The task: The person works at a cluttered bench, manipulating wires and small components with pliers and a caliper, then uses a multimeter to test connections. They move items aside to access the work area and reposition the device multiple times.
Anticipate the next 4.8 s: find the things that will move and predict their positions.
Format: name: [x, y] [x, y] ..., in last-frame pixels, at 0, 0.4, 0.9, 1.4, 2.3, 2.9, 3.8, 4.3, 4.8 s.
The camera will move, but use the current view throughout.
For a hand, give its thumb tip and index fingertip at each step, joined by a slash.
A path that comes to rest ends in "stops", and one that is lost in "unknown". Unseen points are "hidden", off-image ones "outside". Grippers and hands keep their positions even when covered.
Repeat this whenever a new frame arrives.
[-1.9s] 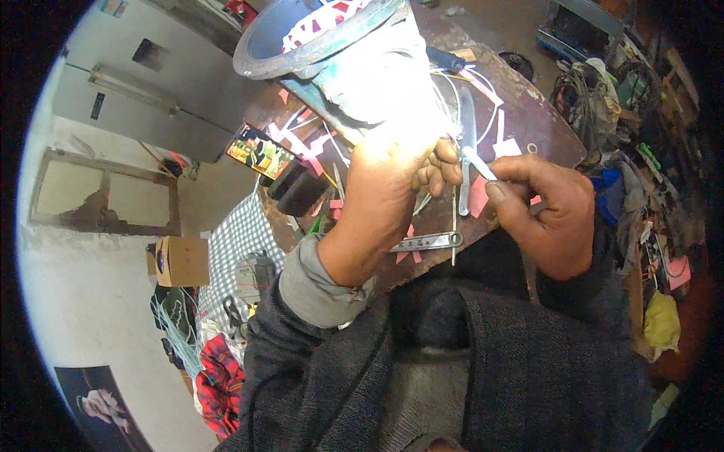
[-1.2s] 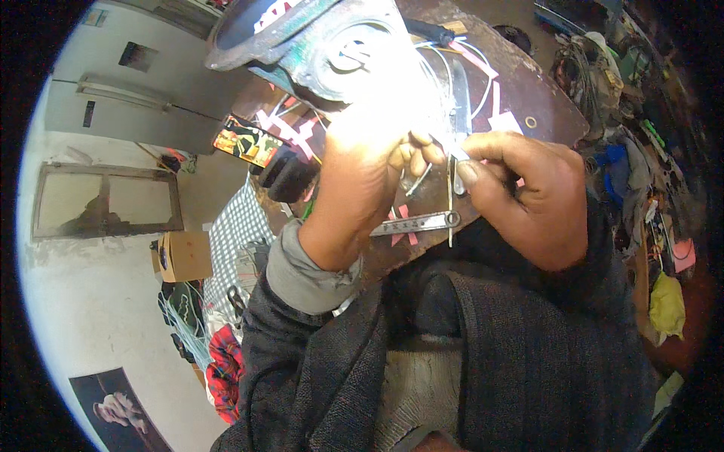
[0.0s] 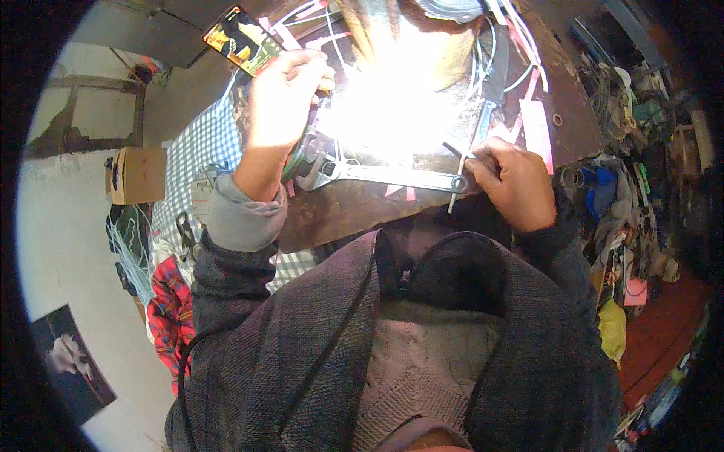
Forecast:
short dark sleeve tube: [454, 150] [445, 138] [442, 135] [430, 178] [479, 171] hidden hidden hidden hidden
left hand: [319, 65]/[324, 61] [348, 74]/[351, 62] [351, 80]/[350, 71] [359, 139]/[358, 130] [430, 162]/[444, 144] [438, 167]/[443, 151] [453, 195]/[447, 190] [435, 227]/[449, 203] [437, 228]/[450, 210]
right hand: [473, 164]/[480, 157] [459, 147]/[471, 145] [459, 144]/[465, 142] [436, 175]/[444, 172] [487, 172]/[493, 164] [455, 226]/[451, 216] [457, 206]/[459, 202] [353, 166]/[347, 155] [349, 171]/[341, 159]

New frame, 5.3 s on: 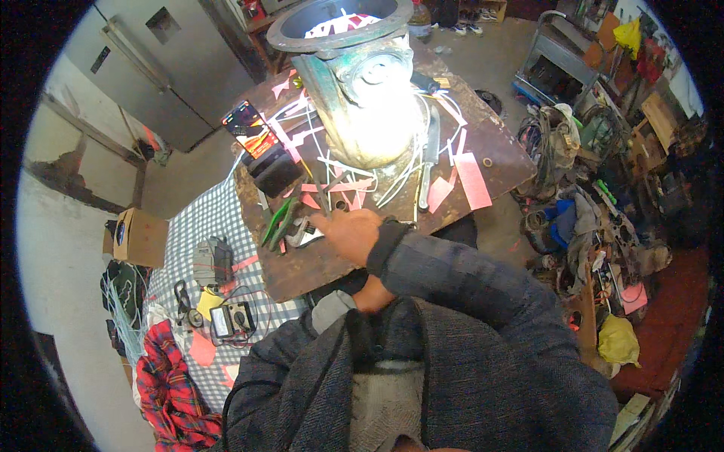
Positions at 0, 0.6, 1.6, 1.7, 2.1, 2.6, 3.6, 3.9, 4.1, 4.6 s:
long metal scissors: [320, 194] [389, 288] [421, 267] [420, 267] [415, 260] [400, 247] [377, 220] [370, 212] stops
long white insulating sleeve: hidden hidden [386, 242] [386, 242] hidden hidden hidden hidden [404, 214] [404, 214]
short white sleeve piece: hidden hidden hidden hidden hidden hidden [344, 217] [366, 221] [396, 233] [431, 265]
left hand: [404, 275]/[410, 264] [384, 223]/[392, 231] [365, 214]/[368, 222] [365, 214]/[369, 223] [365, 214]/[375, 215] [371, 216]/[370, 225] [345, 209]/[350, 200] [293, 155]/[266, 130] [254, 126]/[230, 96] [230, 116]/[225, 102]
right hand: [334, 232]/[322, 223] [442, 290]/[419, 277] [434, 289]/[433, 291] [430, 281]/[435, 288] [425, 276]/[429, 284] [412, 285]/[413, 274] [350, 216]/[346, 223] [369, 224]/[365, 223] [390, 235]/[392, 233] [421, 254]/[411, 240]

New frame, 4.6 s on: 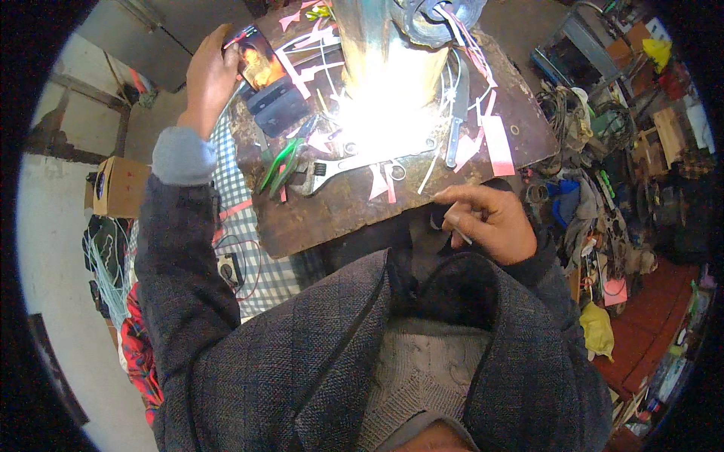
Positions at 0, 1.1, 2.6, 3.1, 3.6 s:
short white sleeve piece: [460, 233] [424, 207] [427, 204] [433, 186] [481, 120]
bunch of motor lead wires: [465, 40] [465, 40] [465, 40] [465, 40] [468, 55]
left hand: [233, 43]/[228, 27] [412, 211]/[415, 205] [416, 213]/[417, 200] [428, 189]/[427, 186] [442, 96]/[444, 92]
right hand: [451, 219]/[441, 201] [436, 213]/[438, 200] [439, 214]/[438, 197] [447, 196]/[448, 181] [502, 136]/[503, 116]

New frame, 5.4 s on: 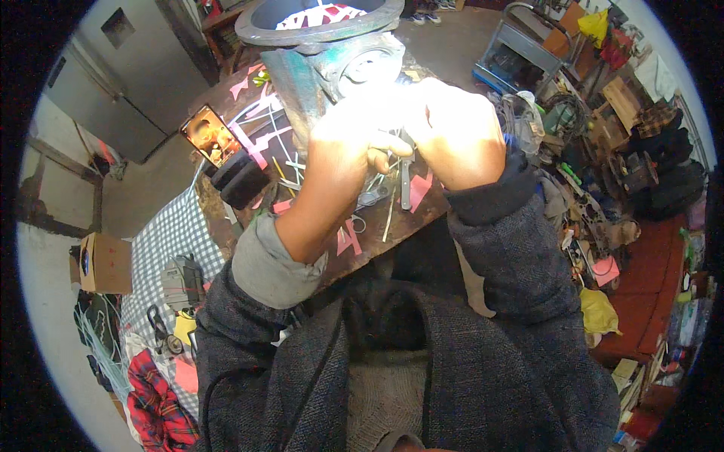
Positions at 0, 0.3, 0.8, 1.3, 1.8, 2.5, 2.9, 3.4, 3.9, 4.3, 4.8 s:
left hand: [372, 119]/[389, 116] [383, 123]/[387, 127] [372, 105]/[379, 120] [365, 102]/[372, 111] [343, 96]/[356, 102] [352, 110]/[357, 107] [357, 104]/[355, 89] [374, 109]/[378, 98] [369, 98]/[373, 90] [361, 86]/[365, 75] [385, 130]/[393, 100]
right hand: [410, 128]/[401, 104] [387, 102]/[374, 79] [404, 117]/[411, 111] [405, 120]/[408, 119] [393, 123]/[398, 122] [423, 131]/[422, 123] [421, 110]/[412, 97] [394, 118]/[384, 103] [392, 126]/[397, 105] [393, 132]/[389, 123] [435, 139]/[435, 123]

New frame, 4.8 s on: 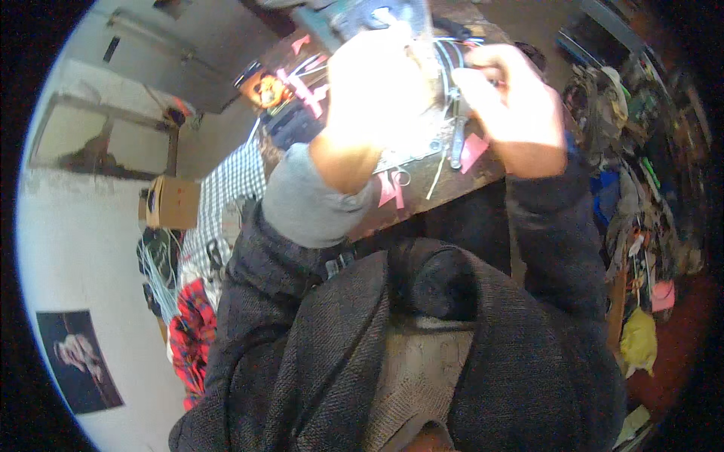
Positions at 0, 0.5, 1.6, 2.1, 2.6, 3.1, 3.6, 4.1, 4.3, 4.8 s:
bunch of motor lead wires: [402, 40] [412, 41] [395, 29] [421, 43] [413, 36] [408, 37] [409, 41] [403, 36] [409, 35] [402, 33]
left hand: [406, 77]/[415, 45] [425, 66]/[425, 48] [395, 46]/[436, 47] [401, 83]/[413, 49] [417, 80]/[424, 49] [423, 87]/[428, 48] [399, 86]/[413, 47] [408, 79]/[410, 47] [412, 79]/[419, 52] [396, 54]/[412, 42]
right hand: [470, 89]/[472, 72] [538, 117]/[541, 109] [532, 120]/[541, 116] [484, 86]/[480, 70] [448, 79]/[444, 52] [445, 72]/[431, 44] [412, 80]/[410, 53] [411, 54]/[414, 31] [401, 53]/[412, 35] [411, 33]/[416, 26]

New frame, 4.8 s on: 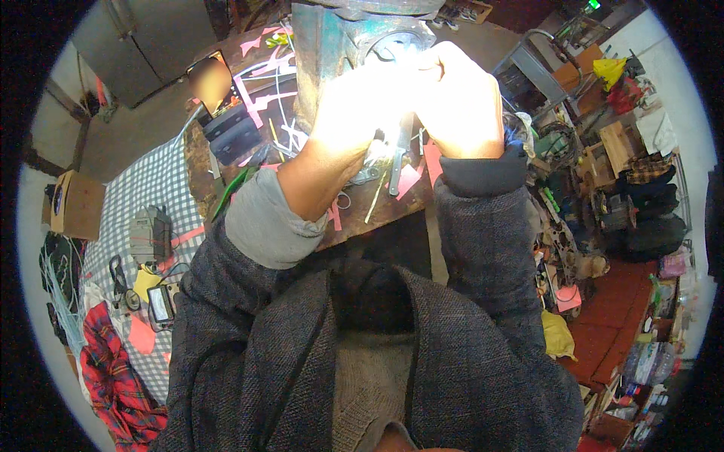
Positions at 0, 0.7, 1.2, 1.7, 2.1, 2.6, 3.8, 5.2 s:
bunch of motor lead wires: [412, 70] [414, 76] [411, 74] [410, 77] [410, 76] [417, 87] [417, 87] [413, 71]
left hand: [393, 85]/[406, 78] [397, 88]/[401, 75] [376, 70]/[354, 37] [385, 53]/[329, 6] [383, 49]/[329, 9] [209, 105]/[168, 86] [327, 111]/[330, 84] [393, 107]/[402, 89]
right hand: [420, 73]/[422, 67] [421, 62]/[418, 56] [412, 54]/[420, 54] [423, 53]/[426, 55] [416, 64]/[421, 65] [411, 153]/[416, 153] [423, 148]/[442, 118] [412, 87]/[429, 66]

